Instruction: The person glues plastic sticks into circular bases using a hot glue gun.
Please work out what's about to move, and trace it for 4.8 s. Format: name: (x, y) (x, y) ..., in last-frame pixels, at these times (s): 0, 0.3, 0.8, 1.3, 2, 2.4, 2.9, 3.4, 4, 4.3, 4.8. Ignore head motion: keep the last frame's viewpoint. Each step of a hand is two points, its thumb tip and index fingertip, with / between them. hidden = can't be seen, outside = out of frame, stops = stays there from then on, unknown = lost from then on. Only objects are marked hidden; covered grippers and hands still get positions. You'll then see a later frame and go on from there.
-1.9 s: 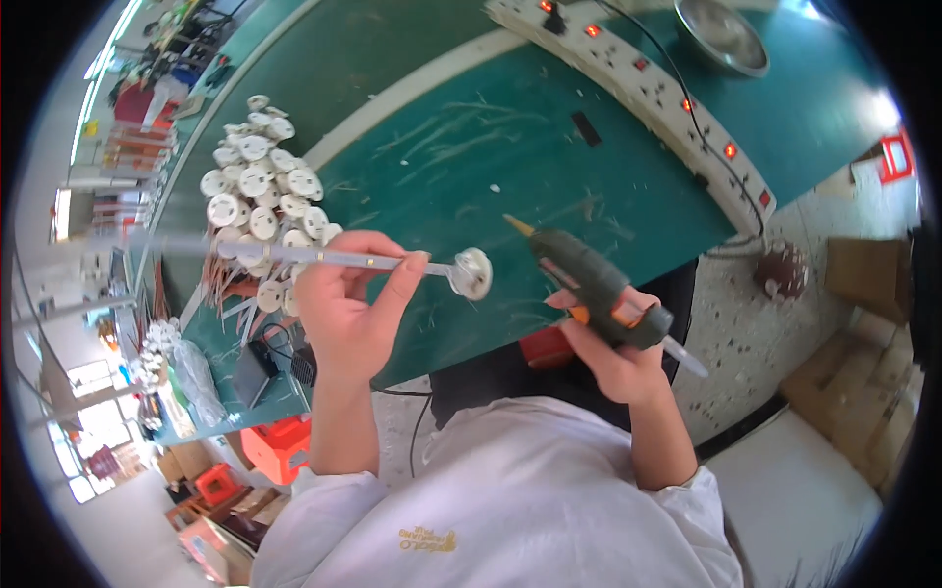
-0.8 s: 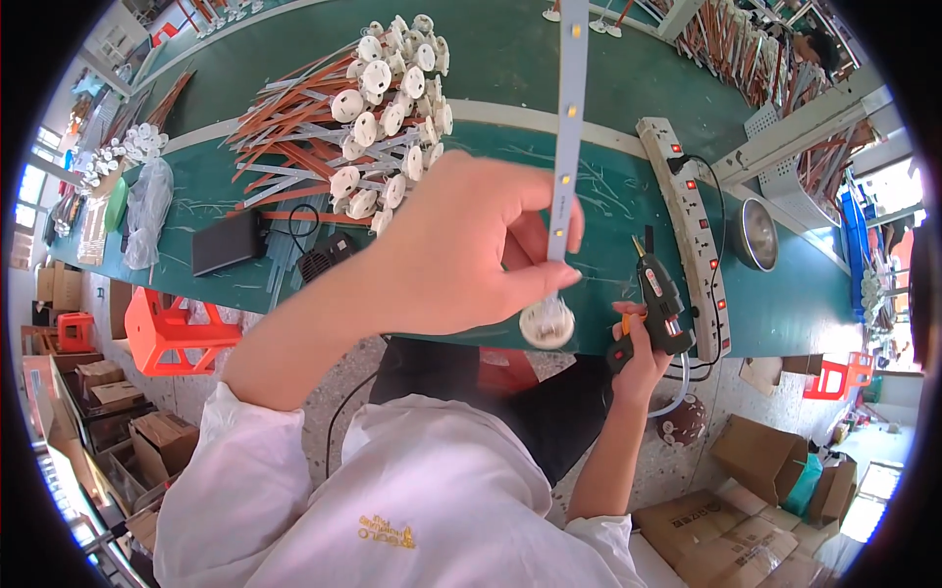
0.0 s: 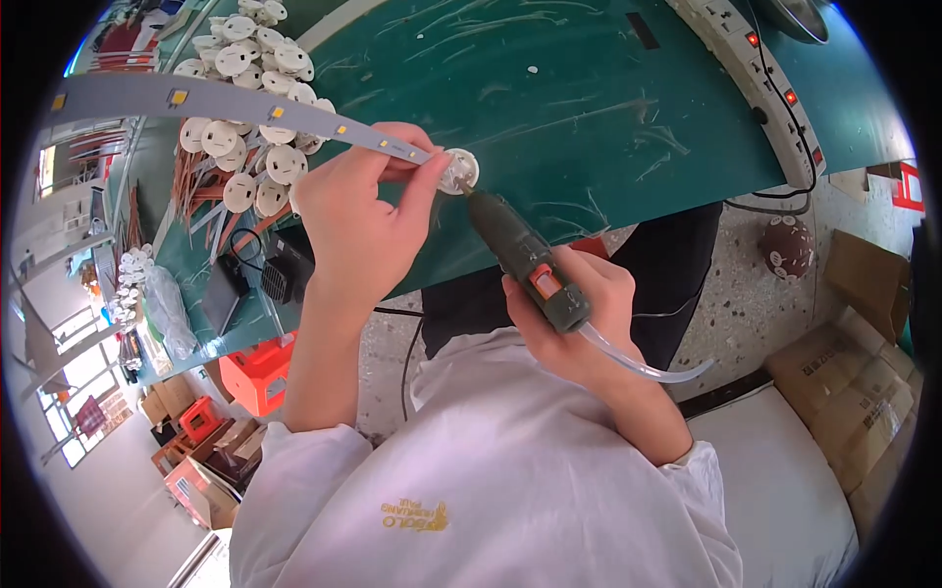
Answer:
dark green hot glue gun: (525, 257) (523, 253) (524, 252) (527, 255) (530, 250) (513, 253) (664, 96) (669, 158) (672, 107) (676, 86) (658, 70)
LED strip with round white base: (302, 118) (289, 99) (295, 94) (292, 93) (265, 82) (296, 138) hidden hidden hidden hidden hidden
left hand: (441, 156)/(425, 147) (439, 151)/(423, 141) (442, 152)/(426, 142) (441, 153)/(426, 144) (447, 157)/(429, 153) (442, 158)/(424, 157) outside outside outside outside (209, 111)/(207, 90)
right hand: (518, 284)/(543, 289) (515, 281)/(546, 287) (514, 275)/(546, 284) (511, 280)/(552, 292) (514, 281)/(546, 285) (534, 278)/(560, 277) (631, 148)/(660, 117) (641, 170)/(649, 176) (650, 155)/(656, 110) (652, 120)/(656, 96) (637, 99)/(639, 90)

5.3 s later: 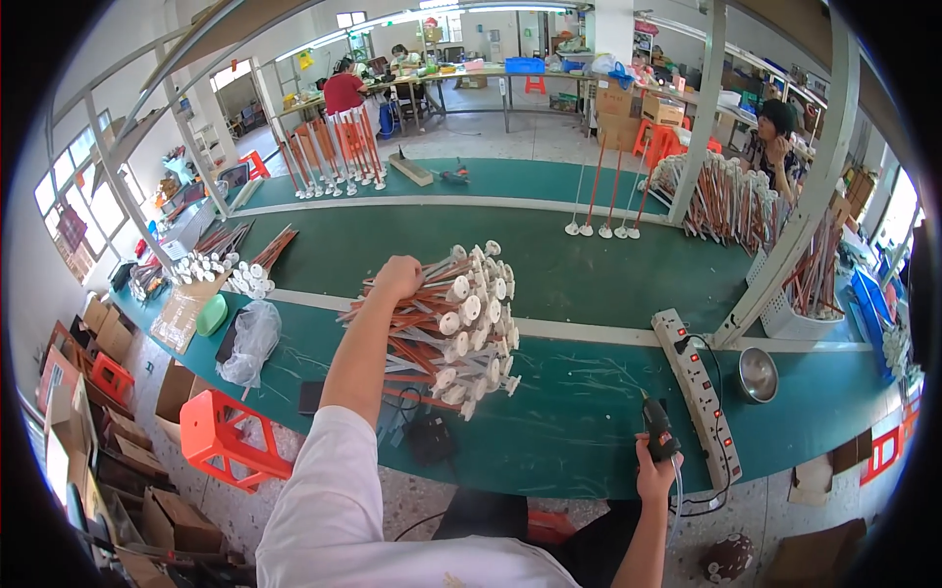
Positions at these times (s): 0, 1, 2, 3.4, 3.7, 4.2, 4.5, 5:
dark green hot glue gun: (658, 428) (645, 477) (547, 516) stops
LED strip with round white base: hidden (566, 331) (474, 450) (475, 476) stops
left hand: (424, 277)/(420, 277) (463, 276)/(567, 316) (533, 456)/(539, 448) (533, 461)/(542, 454) unknown
right hand: (640, 442)/(643, 439) (623, 486)/(627, 482) (545, 537)/(559, 521) (542, 535)/(557, 528) stops

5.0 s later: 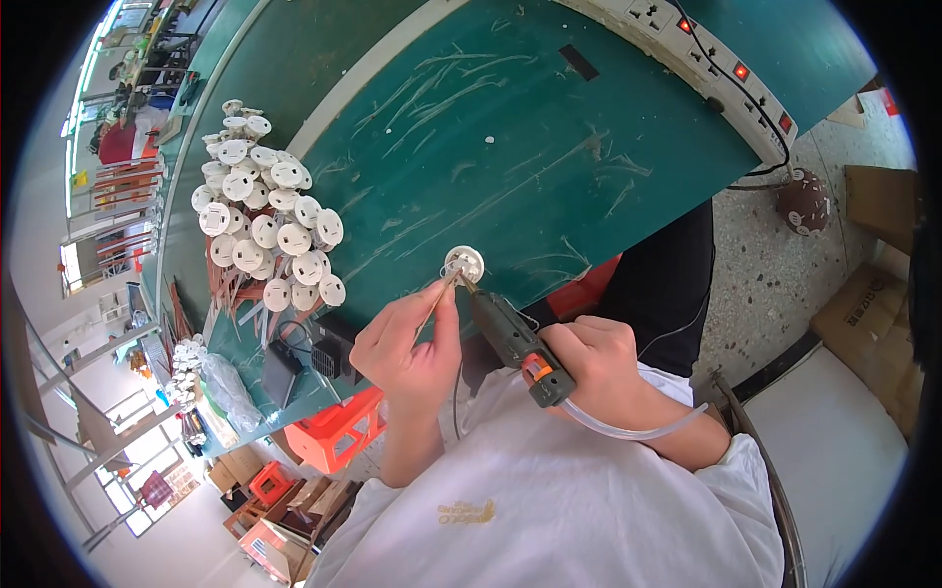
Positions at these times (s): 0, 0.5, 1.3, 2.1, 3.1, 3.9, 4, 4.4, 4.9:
dark green hot glue gun: (517, 344) (518, 345) (549, 304) (521, 318) (509, 327) (502, 328) (504, 328) (512, 325) (504, 330)
LED strip with round white base: (378, 400) (355, 383) (319, 355) (284, 301) (282, 304) (281, 299) stops
right hand: (539, 366)/(553, 353) (537, 369)/(545, 344) (552, 334)/(566, 327) (536, 340)/(546, 331) (531, 347)/(545, 337) (527, 346)/(541, 338) (529, 345)/(543, 338) (533, 341)/(549, 335) (518, 351)/(541, 342)

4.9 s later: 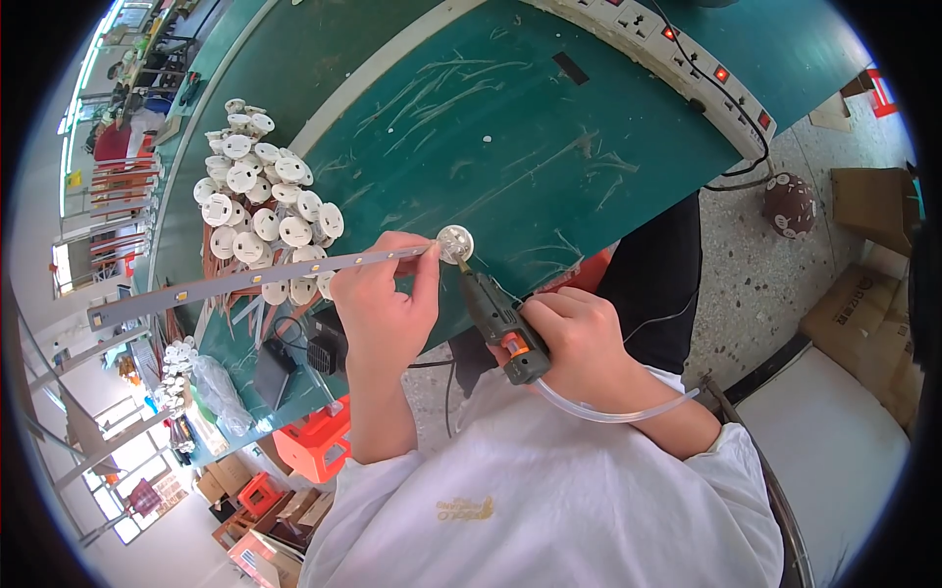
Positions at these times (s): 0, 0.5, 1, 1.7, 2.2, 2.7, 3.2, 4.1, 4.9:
dark green hot glue gun: (500, 322) (571, 253) (601, 173) (608, 182) (609, 128) (596, 119) (598, 111) (592, 118) (561, 311)
LED strip with round white base: (287, 272) (209, 164) (206, 37) outside outside stops
LED strip with round white base: hidden hidden hidden hidden hidden hidden hidden (113, 188) (325, 261)
left hand: (434, 247)/(426, 252) (368, 176)/(362, 178) (255, 31)/(251, 37) (272, 15)/(267, 16) (215, 66)/(204, 71) (236, 186)/(235, 178) (224, 189)/(227, 182) (143, 184)/(144, 185) (451, 239)/(457, 231)
right hand: (515, 343)/(537, 333) (559, 309)/(566, 291) (596, 234)/(598, 190) (610, 217)/(608, 181) (610, 178)/(584, 128) (590, 161)/(570, 118) (587, 149)/(573, 117) (575, 151)/(563, 141) (565, 338)/(575, 331)

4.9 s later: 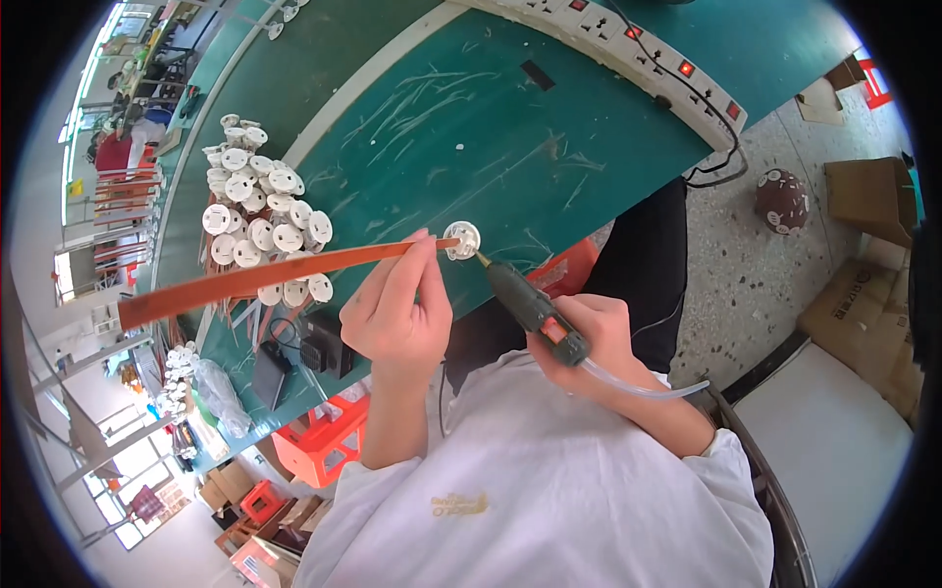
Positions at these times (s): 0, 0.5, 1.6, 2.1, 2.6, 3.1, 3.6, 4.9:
dark green hot glue gun: (533, 310) (513, 313) (517, 309) (514, 312) (513, 316) (513, 313) (513, 314) (545, 294)
LED strip with round white base: (309, 266) (305, 293) (298, 275) (299, 272) (297, 272) (302, 269) (308, 267) (294, 216)

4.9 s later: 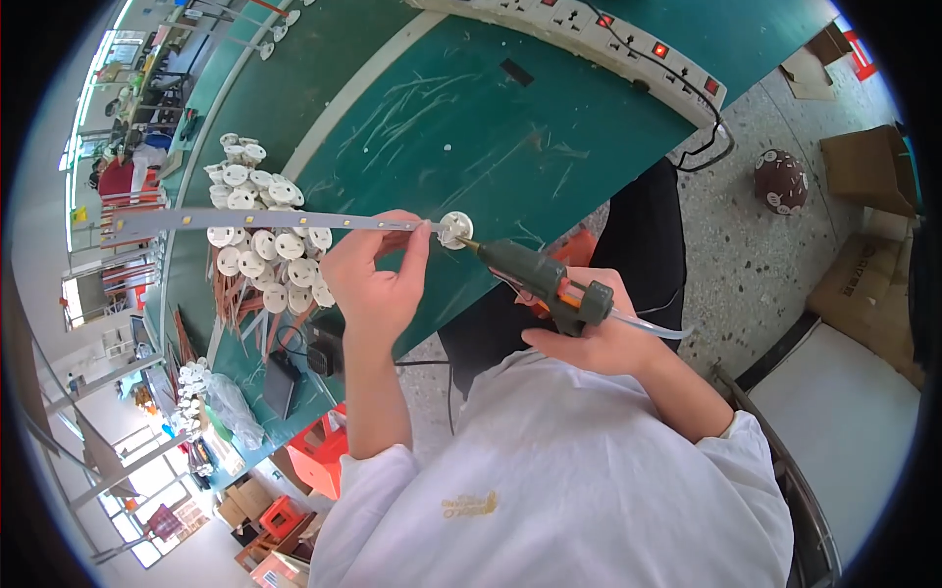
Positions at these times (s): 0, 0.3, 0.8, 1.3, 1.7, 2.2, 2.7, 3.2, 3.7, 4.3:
dark green hot glue gun: (542, 281) (524, 297) (516, 298) (517, 297) (520, 295) stops
LED strip with round white base: (294, 219) (307, 273) stops
left hand: (425, 227)/(417, 221) (438, 235)/(431, 236) stops
right hand: (527, 332)/(536, 304) (521, 317)/(524, 293) (519, 316)/(526, 302) (527, 318)/(527, 300) (524, 314)/(526, 298) (524, 316)/(527, 302) (521, 312)/(525, 298) (532, 316)/(533, 296) stops

